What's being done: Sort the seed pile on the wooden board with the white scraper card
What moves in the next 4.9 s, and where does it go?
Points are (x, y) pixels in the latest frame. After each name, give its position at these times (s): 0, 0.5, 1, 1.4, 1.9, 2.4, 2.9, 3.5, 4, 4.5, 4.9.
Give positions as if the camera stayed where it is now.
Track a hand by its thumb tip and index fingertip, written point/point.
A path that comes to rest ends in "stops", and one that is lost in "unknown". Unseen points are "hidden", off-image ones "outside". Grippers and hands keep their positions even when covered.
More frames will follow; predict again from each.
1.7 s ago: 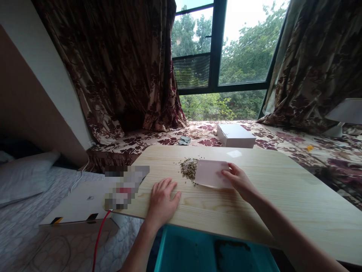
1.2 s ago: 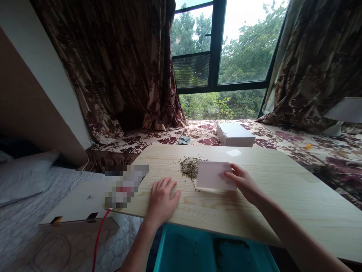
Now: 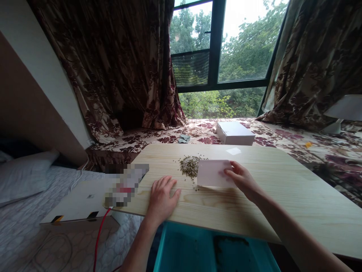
white translucent scraper card: (215, 173) (217, 175) (213, 176) (208, 173) (207, 184) (226, 176) (224, 171) (224, 172) (219, 179) (226, 183) (218, 189)
right hand: (223, 170)/(221, 165) (225, 171)/(224, 166) (221, 171)/(220, 166) (215, 169)/(214, 165) (212, 177)/(213, 175) (236, 171)/(233, 168) (231, 168)/(232, 164) (232, 170)/(233, 165) (227, 174)/(227, 170) (234, 178)/(234, 175) (227, 183)/(226, 178)

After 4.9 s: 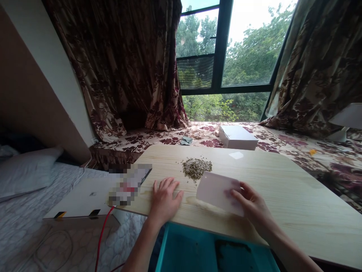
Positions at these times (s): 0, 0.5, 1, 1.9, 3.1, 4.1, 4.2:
white translucent scraper card: (221, 193) (217, 194) (225, 190) (215, 182) (220, 174) stops
right hand: (230, 187)/(229, 182) (225, 188)/(224, 184) (234, 186)/(234, 181) (224, 178)/(223, 174) (227, 170)/(228, 167) stops

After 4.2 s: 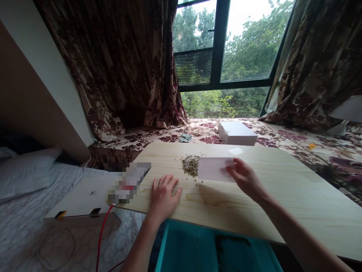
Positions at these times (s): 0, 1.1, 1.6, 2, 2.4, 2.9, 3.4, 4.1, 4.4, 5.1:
white translucent scraper card: (217, 169) (215, 170) (211, 168) (213, 168) (210, 171) (215, 169) (216, 170) (215, 169) (214, 173) (194, 177)
right hand: (225, 166)/(225, 163) (223, 167)/(223, 164) (219, 164)/(220, 162) (221, 164)/(221, 162) (219, 167)/(219, 164) (223, 165)/(223, 162) (224, 166)/(223, 163) (223, 165)/(223, 164) (222, 167)/(221, 166) (203, 168)/(201, 167)

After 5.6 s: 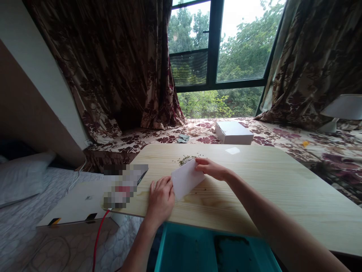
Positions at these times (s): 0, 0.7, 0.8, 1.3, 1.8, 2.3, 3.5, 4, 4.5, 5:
white translucent scraper card: (187, 178) (198, 170) (201, 166) (204, 171) (199, 170) (191, 175) (223, 176) (240, 213) (225, 167) (222, 169)
right hand: (196, 170)/(193, 168) (207, 163)/(204, 161) (212, 162)/(209, 160) (213, 165)/(212, 163) (208, 164)/(206, 162) (201, 166)/(203, 166) (232, 170)/(231, 170) (253, 200)/(247, 193) (235, 164)/(234, 161) (231, 166)/(230, 162)

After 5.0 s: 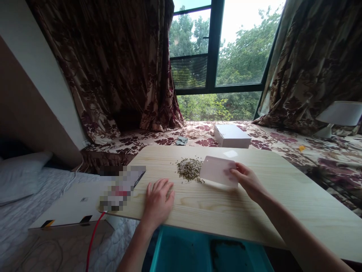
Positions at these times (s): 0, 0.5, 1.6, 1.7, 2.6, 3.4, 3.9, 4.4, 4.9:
white translucent scraper card: (219, 172) (225, 175) (219, 175) (217, 177) (210, 172) (202, 173) (191, 176) (184, 181) (199, 198)
left hand: (171, 190)/(174, 185) (172, 191)/(174, 185) (172, 191)/(174, 185) (172, 191)/(174, 185) (172, 191)/(174, 185) (172, 191)/(174, 185) (167, 188)/(173, 183) (162, 181)/(167, 179) (164, 182)/(169, 180)
right hand: (228, 169)/(227, 165) (235, 173)/(233, 169) (229, 173)/(227, 169) (227, 173)/(225, 170) (219, 168)/(217, 165) (211, 169)/(209, 167) (201, 171)/(200, 168) (194, 174)/(188, 168) (207, 183)/(199, 176)

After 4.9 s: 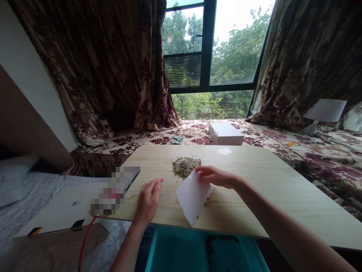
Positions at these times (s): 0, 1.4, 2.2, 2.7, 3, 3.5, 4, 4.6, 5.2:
white translucent scraper card: (194, 196) (220, 170) (216, 170) (214, 173) (213, 172) (212, 174) (216, 172) (212, 173) (214, 175)
left hand: (159, 181)/(164, 179) (166, 187)/(168, 184) stops
right hand: (202, 181)/(193, 174) (229, 164)/(230, 160) (225, 168)/(224, 163) stops

